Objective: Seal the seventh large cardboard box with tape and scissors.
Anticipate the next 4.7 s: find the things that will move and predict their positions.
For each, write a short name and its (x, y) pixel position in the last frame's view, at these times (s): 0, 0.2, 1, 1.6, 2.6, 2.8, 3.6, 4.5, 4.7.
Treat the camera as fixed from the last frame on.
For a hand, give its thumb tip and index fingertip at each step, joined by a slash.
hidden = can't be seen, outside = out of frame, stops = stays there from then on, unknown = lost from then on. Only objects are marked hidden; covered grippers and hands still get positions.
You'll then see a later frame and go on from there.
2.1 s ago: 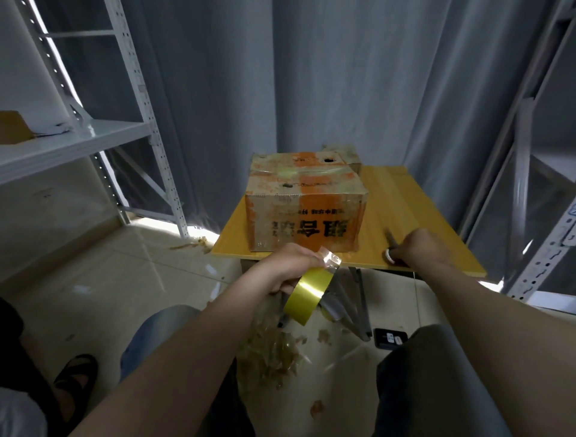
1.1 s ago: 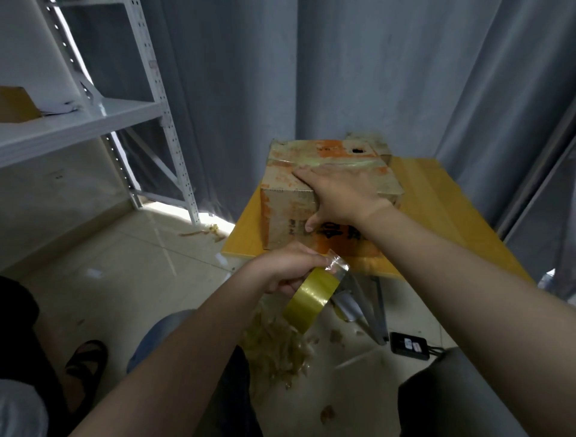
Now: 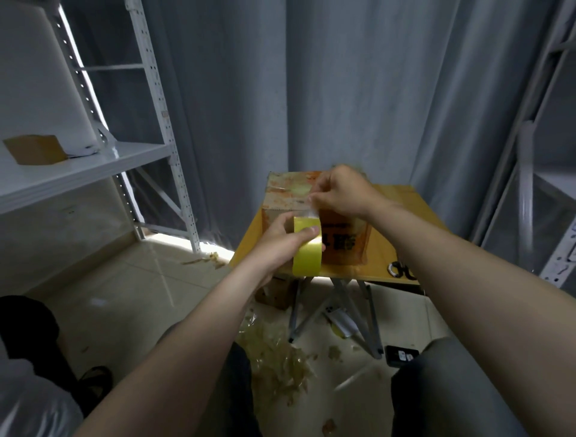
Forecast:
yellow tape roll: (307, 246) (311, 243) (302, 263) (301, 260) (299, 264) (302, 279) (306, 288) (297, 284) (294, 282)
left hand: (319, 222)/(307, 215) (310, 211)/(315, 210) (306, 224)/(310, 236) (307, 222)/(311, 238) (308, 228)/(310, 241) (310, 239)/(310, 252) (313, 250)/(307, 262) (301, 252)/(275, 253) (283, 236)/(253, 234)
right hand: (306, 197)/(312, 201) (306, 168)/(312, 173) (303, 159)/(307, 163) (300, 182)/(306, 184) (270, 193)/(294, 185) (270, 192)/(295, 183) (272, 189)/(290, 182) (383, 216)/(373, 228) (371, 234)/(383, 237)

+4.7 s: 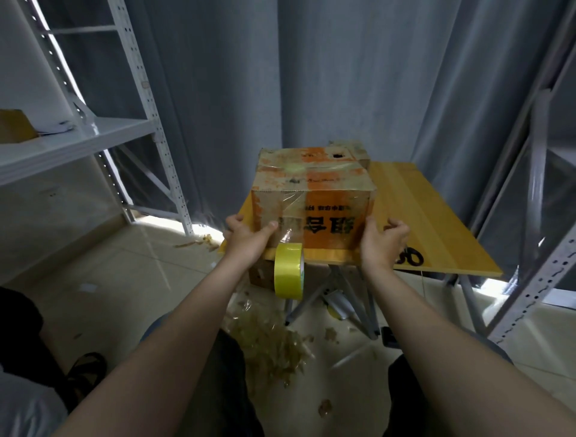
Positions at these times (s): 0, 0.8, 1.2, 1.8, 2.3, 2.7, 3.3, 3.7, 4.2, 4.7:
large orange and brown cardboard box: (313, 198) (320, 172) (322, 162) (319, 170) (315, 174) (314, 173) (318, 167) stops
yellow tape roll: (289, 270) (289, 270) (289, 270) (315, 112) (307, 96) (313, 115) (318, 164) (312, 192) (312, 177) (312, 177)
left hand: (276, 220)/(243, 219) (289, 168)/(279, 173) (305, 140)/(267, 122) (307, 128)/(299, 126) (285, 135)/(286, 125) (289, 132)/(288, 124) (288, 134)/(287, 124) (287, 135)/(287, 124) (279, 180)/(263, 190) (297, 175)/(263, 168)
right hand: (372, 217)/(384, 221) (377, 173)/(384, 176) (390, 134)/(395, 125) (345, 87)/(328, 99) (315, 92)/(303, 119) (331, 101)/(320, 134) (333, 153)/(320, 184) (315, 183)/(305, 206) (358, 188)/(370, 191) (360, 184)/(363, 176)

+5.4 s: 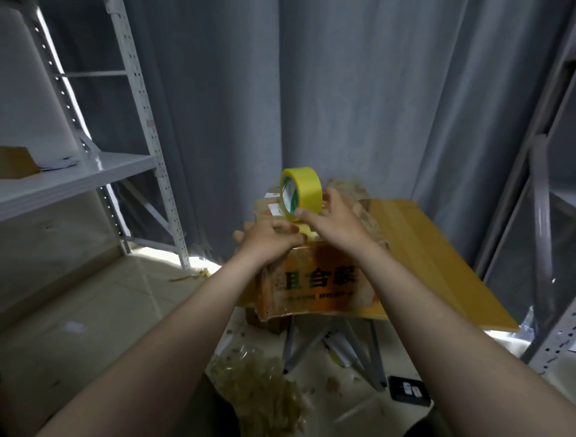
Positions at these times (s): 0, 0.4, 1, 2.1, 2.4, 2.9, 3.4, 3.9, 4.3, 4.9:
large orange and brown cardboard box: (320, 257) (316, 253) (318, 245) (319, 238) (318, 238) (320, 241) (319, 239) (318, 212) (319, 217) (314, 219)
yellow tape roll: (301, 194) (291, 193) (303, 206) (315, 254) (318, 266) (314, 291) (317, 291) (317, 291) (317, 291) (290, 140)
left hand: (311, 234)/(302, 232) (308, 256)/(281, 220) (314, 244)/(291, 214) (293, 240)/(287, 220) (295, 239)/(287, 217) (296, 239)/(287, 217) (281, 263)/(265, 269) (276, 209)/(262, 216) (288, 168)/(290, 153) (285, 188)/(282, 159)
right hand: (298, 207)/(317, 194) (292, 197)/(300, 202) (315, 185)/(310, 203) (325, 221)/(306, 243) (328, 238)/(311, 257) (317, 267)/(321, 289) (352, 261)/(362, 265) (367, 216)/(363, 208) (365, 181)/(363, 176) (281, 130)/(294, 139)

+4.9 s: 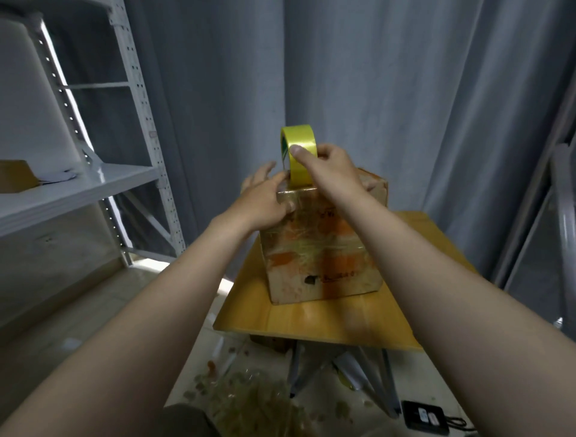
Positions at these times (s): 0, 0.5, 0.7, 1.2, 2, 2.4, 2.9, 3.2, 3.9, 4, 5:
large orange and brown cardboard box: (324, 239) (320, 239) (322, 240) (320, 237) (326, 234) (327, 234) (327, 232) (320, 225) (330, 266) (330, 267) (333, 262)
yellow tape roll: (299, 155) (303, 159) (306, 160) (303, 189) (314, 283) (317, 291) (323, 287) (323, 287) (316, 222) (304, 218) (324, 238)
left hand: (292, 206)/(289, 174) (297, 202)/(282, 191) (299, 203)/(285, 194) (297, 199)/(283, 193) (293, 195)/(286, 190) (292, 196)/(286, 189) (282, 252)/(270, 260) (305, 244)/(262, 225) (306, 256)/(308, 226) (309, 258)/(302, 235) (299, 262)/(298, 239)
right hand: (289, 145)/(302, 154) (312, 136)/(311, 168) (315, 133)/(314, 171) (321, 156)/(315, 187) (330, 243)/(318, 267) (324, 250)/(319, 274) (366, 251)/(365, 260) (374, 247)/(368, 247) (317, 218)/(325, 210) (294, 216)/(305, 212) (319, 203)/(307, 230)

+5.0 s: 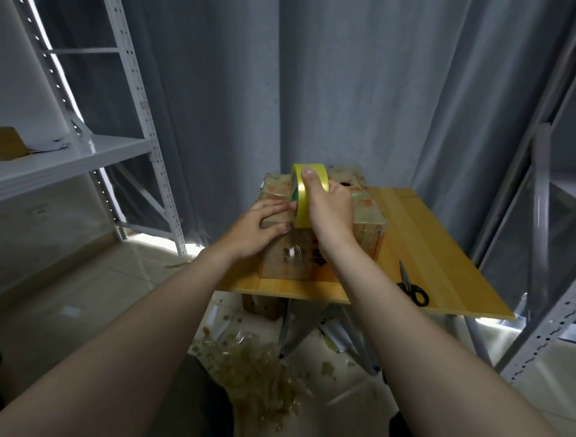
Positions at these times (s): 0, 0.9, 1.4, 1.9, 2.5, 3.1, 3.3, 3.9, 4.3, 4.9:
yellow tape roll: (309, 195) (300, 285) (296, 281) (300, 282) (298, 275) (298, 299) (301, 298) (300, 300) (301, 301) (311, 347)
black-handled scissors: (409, 287) (409, 287) (409, 287) (404, 287) (394, 202) (306, 207) (314, 214) (363, 276) (341, 265) (340, 286)
left hand: (288, 226)/(288, 206) (290, 222)/(290, 203) (286, 238)/(264, 235) (307, 254)/(303, 255) (303, 242)/(296, 250) (312, 260)/(303, 276) (310, 259)/(308, 266) (311, 266)/(310, 265) (308, 265)/(309, 265) (329, 312)/(327, 309)
right hand: (307, 167)/(296, 194) (304, 251)/(291, 267) (339, 255)/(338, 281) (405, 291)/(410, 283) (379, 208)/(385, 227) (308, 219)/(313, 215) (308, 235)/(315, 224) (359, 293)/(363, 275) (341, 280)/(345, 268) (336, 299)/(348, 283)

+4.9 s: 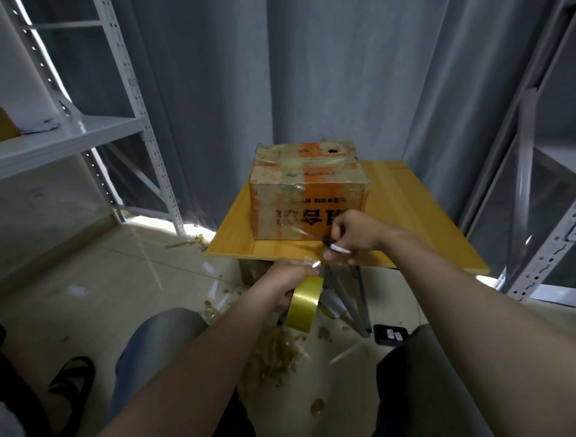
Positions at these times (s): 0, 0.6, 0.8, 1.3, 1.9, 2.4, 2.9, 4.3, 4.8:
yellow tape roll: (304, 304) (322, 277) (314, 278) (298, 274) (296, 273) (278, 226) (290, 226) (416, 208) hidden
black-handled scissors: (328, 242) (386, 242) (387, 245) (387, 245) (387, 245) (387, 245) (387, 245) (387, 245) hidden
left hand: (320, 271)/(318, 269) (339, 246)/(339, 245) (332, 245)/(332, 247) (315, 240)/(320, 248) (311, 241)/(316, 246) (267, 189)/(282, 197) (279, 191)/(287, 183) (275, 155)/(276, 147) (272, 163)/(272, 165)
right hand: (326, 258)/(337, 244) (376, 248)/(395, 246) (386, 221)/(390, 223) (267, 204)/(279, 169) (268, 200)/(284, 172) (280, 194)/(283, 192) (291, 197)/(291, 196) (347, 140)/(348, 145) (273, 154)/(283, 146)

